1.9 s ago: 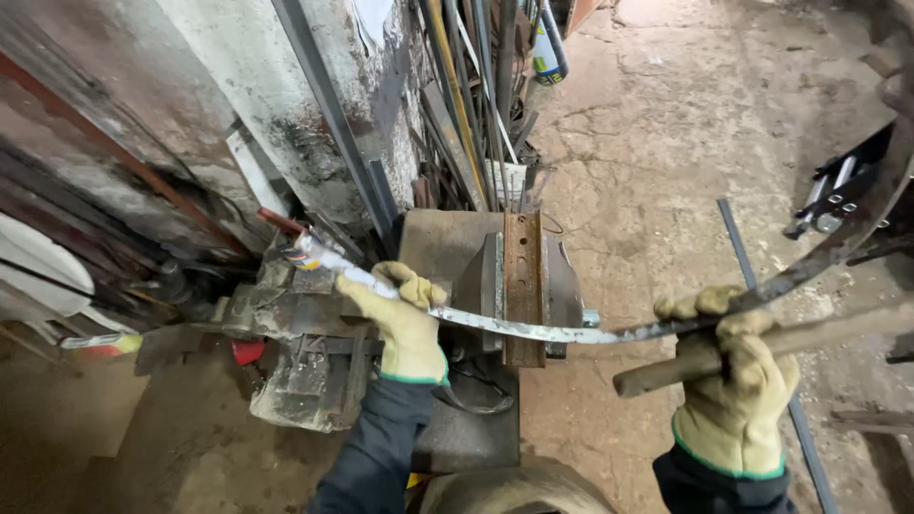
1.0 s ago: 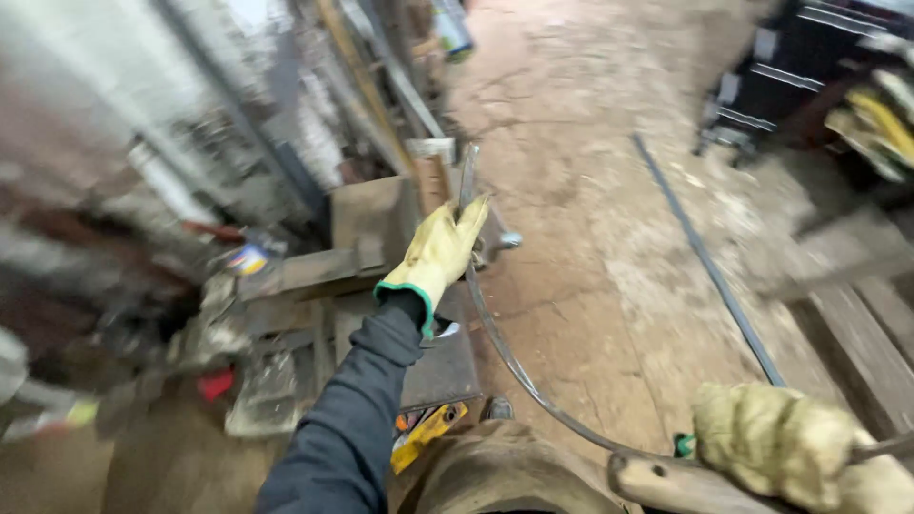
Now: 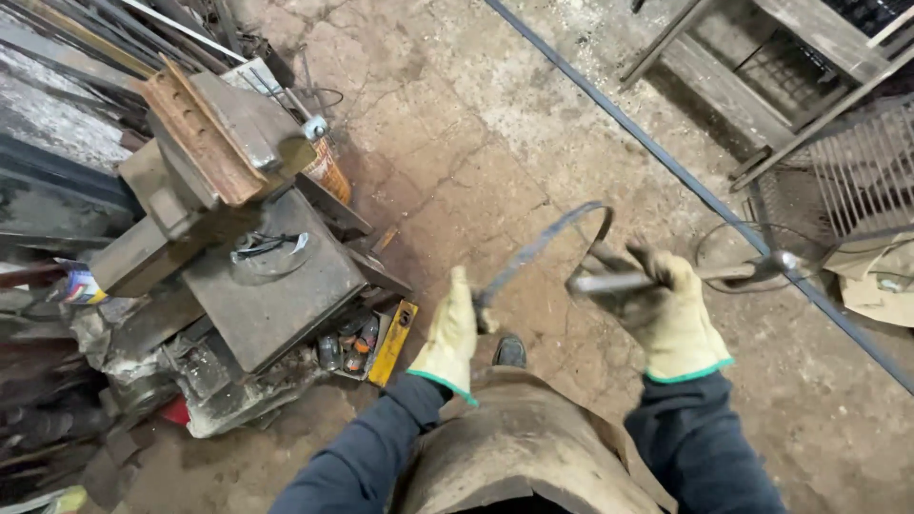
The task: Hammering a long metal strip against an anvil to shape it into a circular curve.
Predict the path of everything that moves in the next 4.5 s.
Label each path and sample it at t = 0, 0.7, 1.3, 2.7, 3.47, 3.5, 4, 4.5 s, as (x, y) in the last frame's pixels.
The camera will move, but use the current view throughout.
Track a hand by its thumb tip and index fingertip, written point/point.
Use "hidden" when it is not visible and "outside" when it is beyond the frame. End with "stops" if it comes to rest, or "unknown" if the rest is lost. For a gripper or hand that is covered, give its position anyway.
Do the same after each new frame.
curved flat metal strip: (588, 208) (123, 199) outside outside outside outside outside outside
wooden-handled ball-peen hammer: (693, 276) (566, 299) (471, 252) (215, 152) (217, 144) (219, 146) (225, 146) (239, 157)
left hand: (453, 272)/(487, 304) (150, 196)/(162, 205) outside outside/(8, 218) outside/(36, 204) outside/(38, 204) outside/(22, 208) outside/(5, 213)
right hand: (653, 256)/(634, 256) (547, 316)/(552, 324) (461, 276)/(468, 279) (215, 181)/(239, 172) (206, 171)/(236, 163) (211, 167)/(240, 159) (225, 181)/(246, 181) (235, 176)/(256, 165)

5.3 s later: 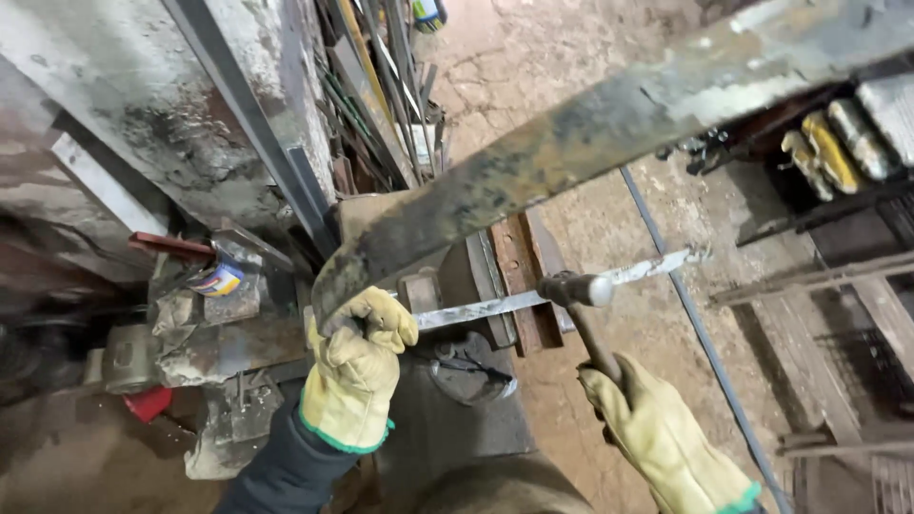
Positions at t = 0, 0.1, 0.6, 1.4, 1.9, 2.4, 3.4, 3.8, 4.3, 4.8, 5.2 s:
curved flat metal strip: (331, 283) (324, 281) (311, 263) (297, 264) (306, 264) (299, 267) (282, 261) (297, 279) (315, 263) (299, 268) (251, 224)
left hand: (348, 321)/(377, 330) (365, 315)/(378, 324) (318, 320)/(372, 313) (306, 346)/(358, 311) (314, 357)/(363, 318) (314, 335)/(347, 302) (312, 273)/(333, 295) (315, 280)/(336, 289) (359, 299)/(346, 266) (276, 260)/(325, 272) (281, 248)/(287, 233)
right hand: (588, 374)/(594, 368) (597, 379)/(589, 370) (590, 375)/(593, 367) (596, 375)/(596, 366) (602, 370)/(601, 359) (598, 377)/(597, 375) (599, 370)/(598, 365) (602, 366)/(599, 352) (590, 367)/(595, 364) (601, 369)/(601, 364) (608, 374)/(604, 358)

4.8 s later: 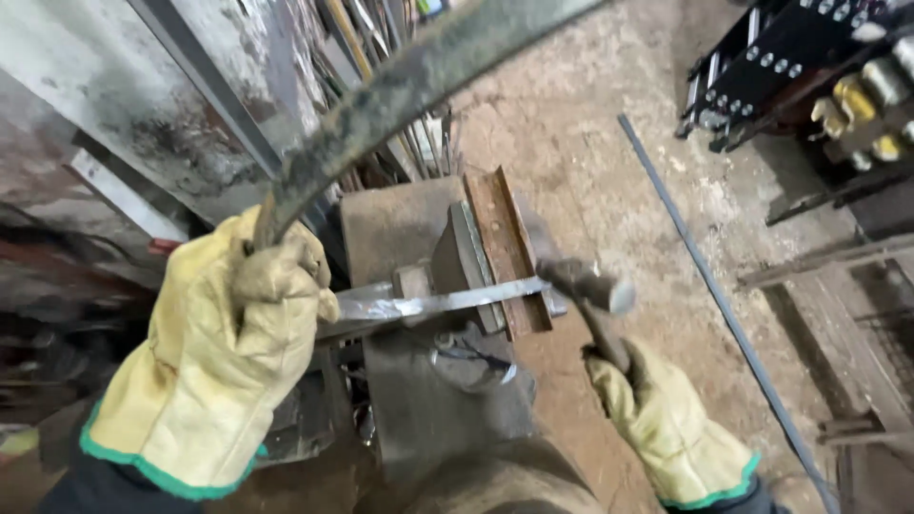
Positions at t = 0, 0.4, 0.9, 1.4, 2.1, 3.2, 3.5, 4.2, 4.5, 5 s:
curved flat metal strip: (269, 236) (237, 199) (277, 183) (246, 162) (20, 249) outside outside outside outside outside
wooden-handled ball-peen hammer: (603, 333) (592, 332) (585, 314) (609, 335) (498, 410) (516, 417) stops
left hand: (243, 226)/(297, 242) (264, 221)/(273, 209) (102, 139)/(132, 140) outside/(60, 79) (19, 341)/(168, 364) (580, 463)/(580, 462) outside outside outside outside
right hand: (590, 352)/(592, 348) (595, 357)/(594, 342) (583, 354)/(584, 350) (599, 356)/(597, 349) (532, 450)/(548, 426) outside outside outside outside outside

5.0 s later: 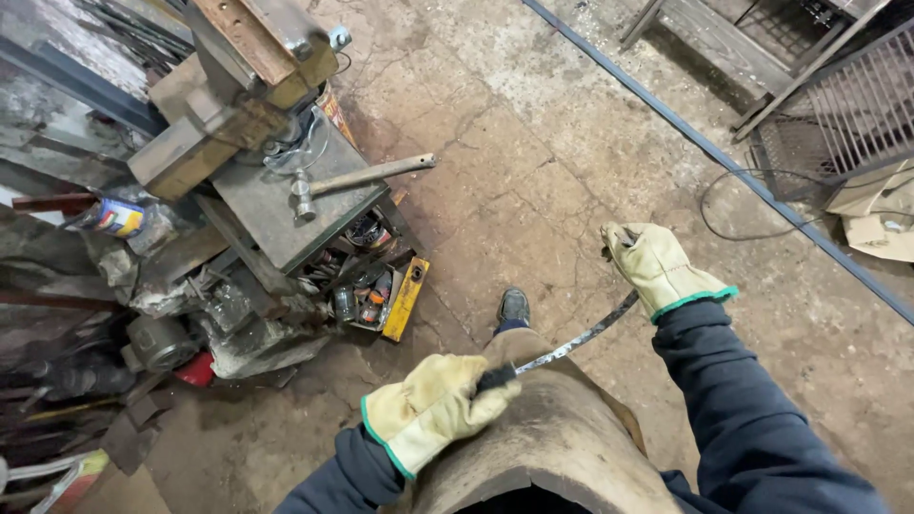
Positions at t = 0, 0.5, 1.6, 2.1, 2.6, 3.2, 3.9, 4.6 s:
curved flat metal strip: (557, 353) (513, 368) (532, 329) (533, 335) (519, 386) (510, 403) (520, 401) (493, 403)
left hand: (517, 392)/(494, 383) (392, 268)/(392, 264) (557, 408)/(546, 395) (555, 421)/(529, 428) (344, 392)/(366, 395) (319, 284)/(325, 285) (362, 297)/(368, 283) (314, 292)/(320, 282)
right hand: (605, 232)/(611, 246) (598, 236)/(615, 225) (646, 227)/(643, 226) (622, 252)/(638, 219) (633, 239)/(628, 231) (650, 279)/(631, 288) (641, 245)/(614, 269) (620, 238)/(582, 255)

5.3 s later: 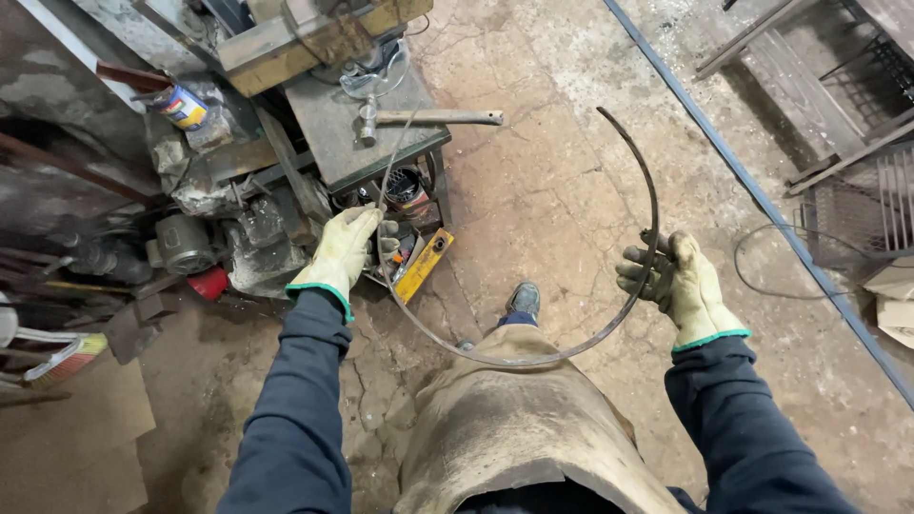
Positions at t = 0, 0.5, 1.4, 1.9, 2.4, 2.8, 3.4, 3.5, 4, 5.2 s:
curved flat metal strip: (511, 363) (518, 362) (496, 361) (531, 365) (538, 366) (558, 367) (685, 450) (668, 445) (479, 230) outside
left hand: (376, 212)/(380, 208) (385, 210)/(388, 202) (360, 221)/(366, 219) (369, 207)/(402, 224) (383, 202)/(414, 217) (401, 206)/(402, 189) (505, 220)/(487, 190) (525, 279)/(530, 242) (490, 257)/(486, 238) outside
right hand: (680, 233)/(649, 237) (691, 237)/(657, 240) (669, 235)/(629, 240) (676, 239)/(653, 246) (681, 251)/(658, 256) (716, 225)/(682, 236) (842, 287)/(773, 260) (780, 264)/(725, 237) (573, 40)/outside (446, 106)/(449, 97)

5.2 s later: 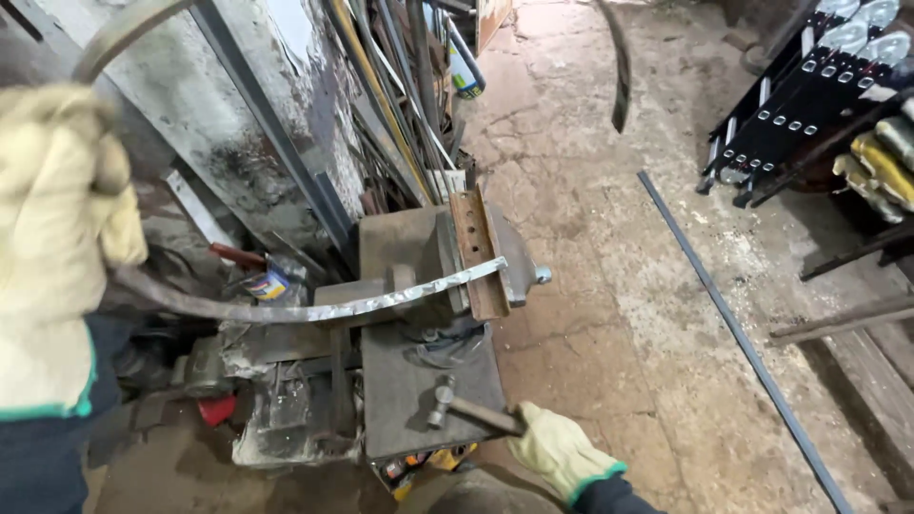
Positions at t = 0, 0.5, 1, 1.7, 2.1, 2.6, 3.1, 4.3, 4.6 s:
curved flat metal strip: (71, 171) (145, 169) (155, 125) (162, 151) (164, 145) (203, 146) (193, 149) (216, 153) (237, 159)
wooden-handled ball-peen hammer: (486, 415) (549, 409) (520, 304) (536, 301) (534, 303) (514, 292) (540, 283) (510, 297) (521, 285)
left hand: (81, 105)/(119, 100) (125, 144)/(178, 174) (138, 147)/(172, 134) (154, 158)/(189, 154) (151, 158)/(187, 150) (177, 153)/(216, 147) (180, 163)/(218, 159) (217, 161)/(248, 169) (226, 158)/(254, 168)
right hand: (513, 428)/(518, 413) (543, 434)/(543, 418) (514, 340)/(527, 329) (523, 327)/(530, 318) (526, 326)/(533, 319) (523, 317)/(522, 317) (524, 317)/(529, 315) (518, 326)/(527, 321) (514, 313)/(519, 308)

